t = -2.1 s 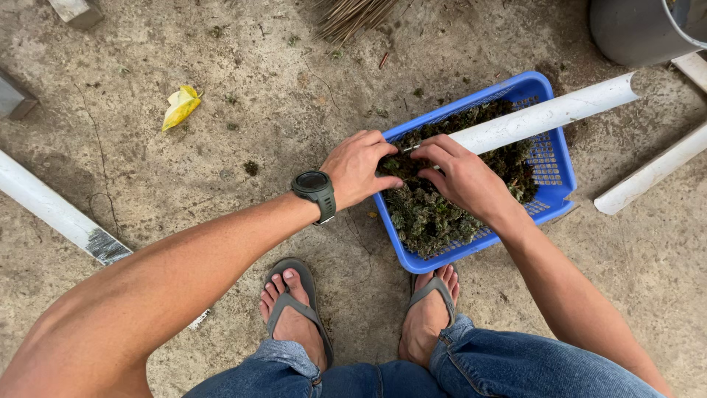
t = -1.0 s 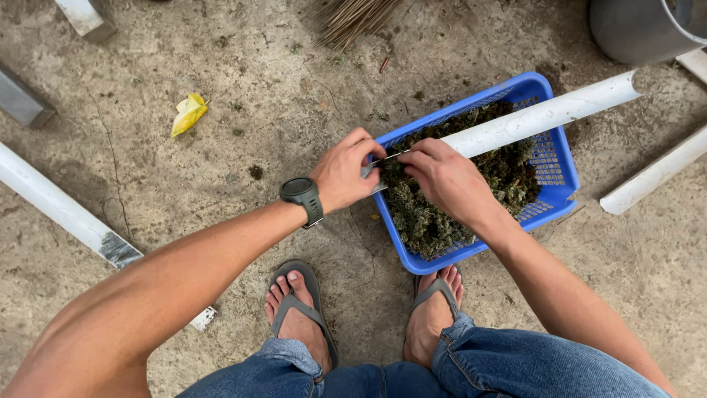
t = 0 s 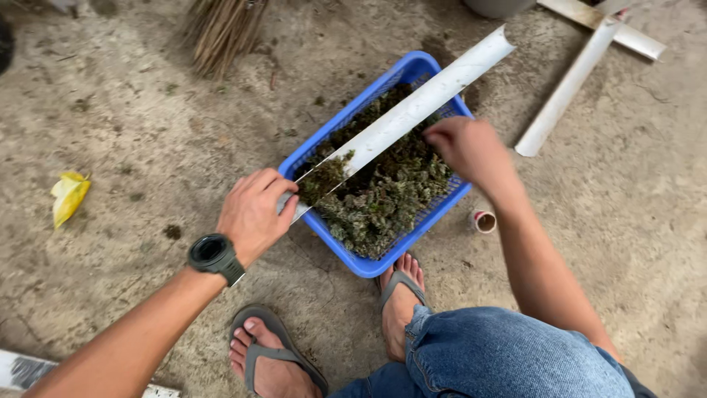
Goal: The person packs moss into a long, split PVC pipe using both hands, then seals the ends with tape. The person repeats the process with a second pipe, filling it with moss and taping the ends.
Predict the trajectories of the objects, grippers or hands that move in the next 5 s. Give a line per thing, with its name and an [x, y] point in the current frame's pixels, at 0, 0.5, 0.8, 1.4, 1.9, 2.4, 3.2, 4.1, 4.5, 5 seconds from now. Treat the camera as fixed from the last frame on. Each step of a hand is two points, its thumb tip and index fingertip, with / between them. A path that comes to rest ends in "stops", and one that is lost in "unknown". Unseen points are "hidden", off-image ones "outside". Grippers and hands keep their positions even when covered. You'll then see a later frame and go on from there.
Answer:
white split PVC pipe: [392, 127] [398, 112] [396, 116] [395, 103] [388, 103] [389, 106] [389, 110] [387, 133] stops
clump of green moss: [323, 179] [323, 179] [323, 179] [318, 153] [313, 146] [314, 148] [317, 157] [323, 184] [325, 182] [328, 181]
left hand: [292, 197]/[290, 190] [296, 191]/[292, 185] [297, 190]/[292, 182] [300, 186]/[297, 142] [296, 177]/[294, 134] [298, 179]/[296, 136] [302, 187]/[299, 145] [311, 220]/[304, 168] [326, 206]/[319, 157] [331, 205]/[323, 156]
right hand: [433, 141]/[430, 135] [458, 165]/[441, 140] [453, 155]/[448, 139] [404, 141]/[391, 111] [396, 130]/[399, 101] [379, 142]/[386, 117] [401, 138]/[405, 106] [392, 182]/[376, 168] [351, 188]/[328, 173] [351, 178]/[342, 165]

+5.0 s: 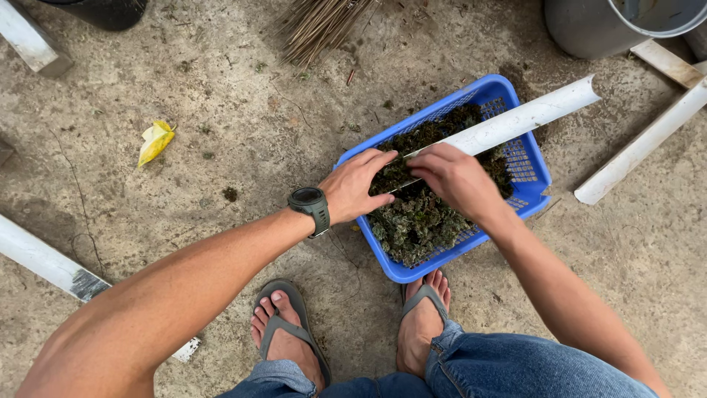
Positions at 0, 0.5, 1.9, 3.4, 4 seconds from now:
white split PVC pipe: [457, 146] [456, 145] [484, 80] [464, 146] [466, 144]
clump of green moss: [392, 175] [384, 174] [392, 130] [409, 165] [403, 168]
left hand: [389, 198]/[392, 151] [386, 175]/[386, 156] [387, 155]/[382, 112] [400, 150]/[393, 146] [397, 144]/[391, 146]
right hand: [416, 176]/[411, 162] [397, 181]/[393, 167] [448, 165]/[430, 130] [445, 163]/[442, 142] [430, 168]/[429, 156]

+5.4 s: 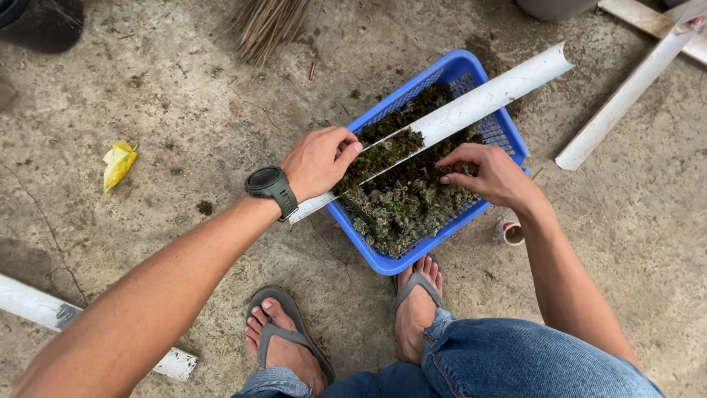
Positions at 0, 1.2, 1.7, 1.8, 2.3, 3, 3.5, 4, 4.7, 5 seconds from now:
white split PVC pipe: [433, 128] [428, 130] [427, 131] [427, 135] [429, 134] [438, 125] [473, 108] [442, 113] [443, 120] [459, 110]
clump of green moss: [376, 160] [371, 165] [361, 172] [365, 173] [385, 154] stops
left hand: [358, 146]/[352, 145] [377, 150]/[376, 142] [346, 171]/[346, 155] [344, 171]/[345, 155] [368, 200]/[347, 144] [360, 187]/[354, 156] [369, 180]/[360, 145] [372, 177]/[359, 141] [352, 162]/[350, 148] [356, 159]/[353, 145]
right hand: [444, 182]/[440, 164] [386, 157]/[381, 147] [390, 169]/[380, 157] [393, 171]/[382, 160] [398, 150]/[398, 138] [383, 127]/[389, 122] [512, 41]/[515, 40] [641, 111]/[633, 100] [368, 196]/[370, 147] [433, 159]/[432, 133]

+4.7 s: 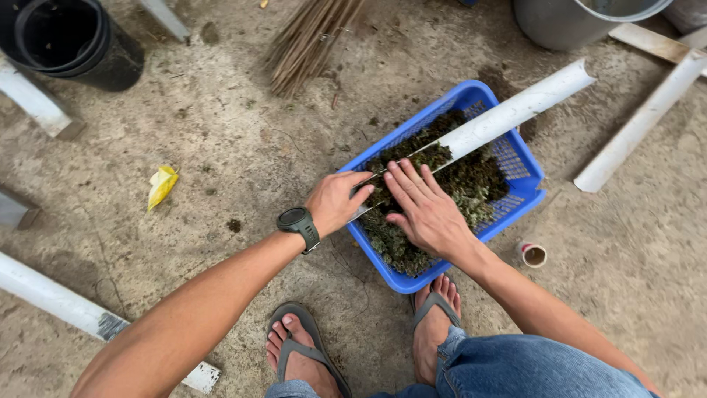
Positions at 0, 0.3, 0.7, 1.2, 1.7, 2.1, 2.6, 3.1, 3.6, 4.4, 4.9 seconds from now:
white split PVC pipe: [455, 145] [471, 135] [464, 137] [462, 138] [471, 130] [475, 128] [476, 131] [471, 132] [460, 136] [466, 116] [442, 94]
clump of green moss: [384, 186] [384, 186] [384, 186] [384, 186] [384, 186] [384, 186] [384, 186] [384, 186] [384, 186] [418, 147] [401, 134]
left hand: [368, 185]/[366, 171] [372, 182]/[368, 169] [366, 180]/[362, 168] [374, 172]/[370, 161] [433, 185]/[429, 129] [427, 176]/[436, 133] [428, 180]/[438, 130] [424, 184]/[444, 144] [398, 199]/[401, 152] [399, 178]/[397, 130] [382, 166]/[375, 104]
right hand: [383, 218]/[384, 171] [446, 182]/[444, 157] [485, 188]/[474, 165] [495, 179]/[495, 160] [460, 161]/[448, 133] [463, 154]/[457, 137] [494, 150]/[496, 140] [497, 183]/[496, 189] [487, 187]/[492, 149] [526, 150]/[523, 144] [480, 154]/[464, 143]

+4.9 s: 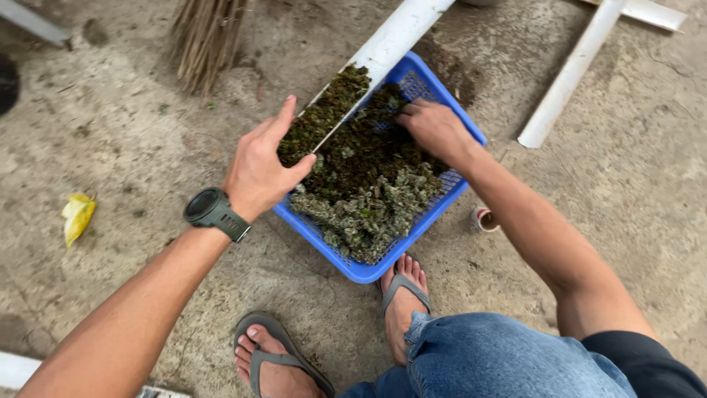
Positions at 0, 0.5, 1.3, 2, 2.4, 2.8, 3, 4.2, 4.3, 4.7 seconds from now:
white split PVC pipe: [360, 73] [376, 90] [394, 113] [397, 117] [397, 118] [395, 119] [394, 121] [392, 109] [391, 110] [398, 112]
clump of green moss: [313, 124] [326, 136] [344, 151] [341, 158] stops
left hand: [312, 158]/[292, 93] [318, 170]/[302, 102] [335, 187]/[326, 131] [332, 186]/[321, 136] [331, 186]/[320, 137] [335, 186]/[323, 137] [347, 149]/[338, 120] [372, 153]/[375, 112] [373, 152]/[374, 109] [372, 153]/[369, 106]
right hand: [419, 129]/[402, 120] [419, 121]/[411, 113] [434, 150]/[423, 141] [463, 137]/[461, 141] [473, 112]/[470, 146] [444, 124]/[457, 147] [442, 126]/[451, 112] [395, 129]/[393, 119] [392, 127]/[389, 118] [453, 154]/[446, 141]

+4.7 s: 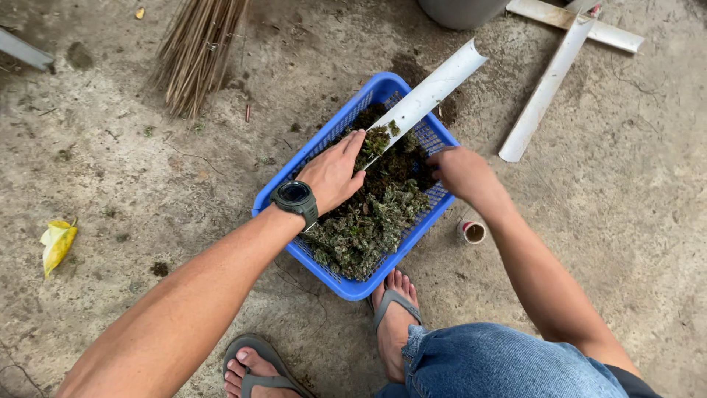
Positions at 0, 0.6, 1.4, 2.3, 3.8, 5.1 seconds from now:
left hand: [361, 173]/[357, 128] [352, 182]/[344, 133] [326, 188]/[317, 146] [335, 187]/[328, 147] [362, 173]/[363, 132] [335, 197]/[332, 150]
right hand: [438, 172]/[432, 159] [431, 177]/[426, 168] [447, 139]/[439, 165] [420, 176]/[421, 155] [397, 125]/[390, 114] [356, 193]/[351, 154]

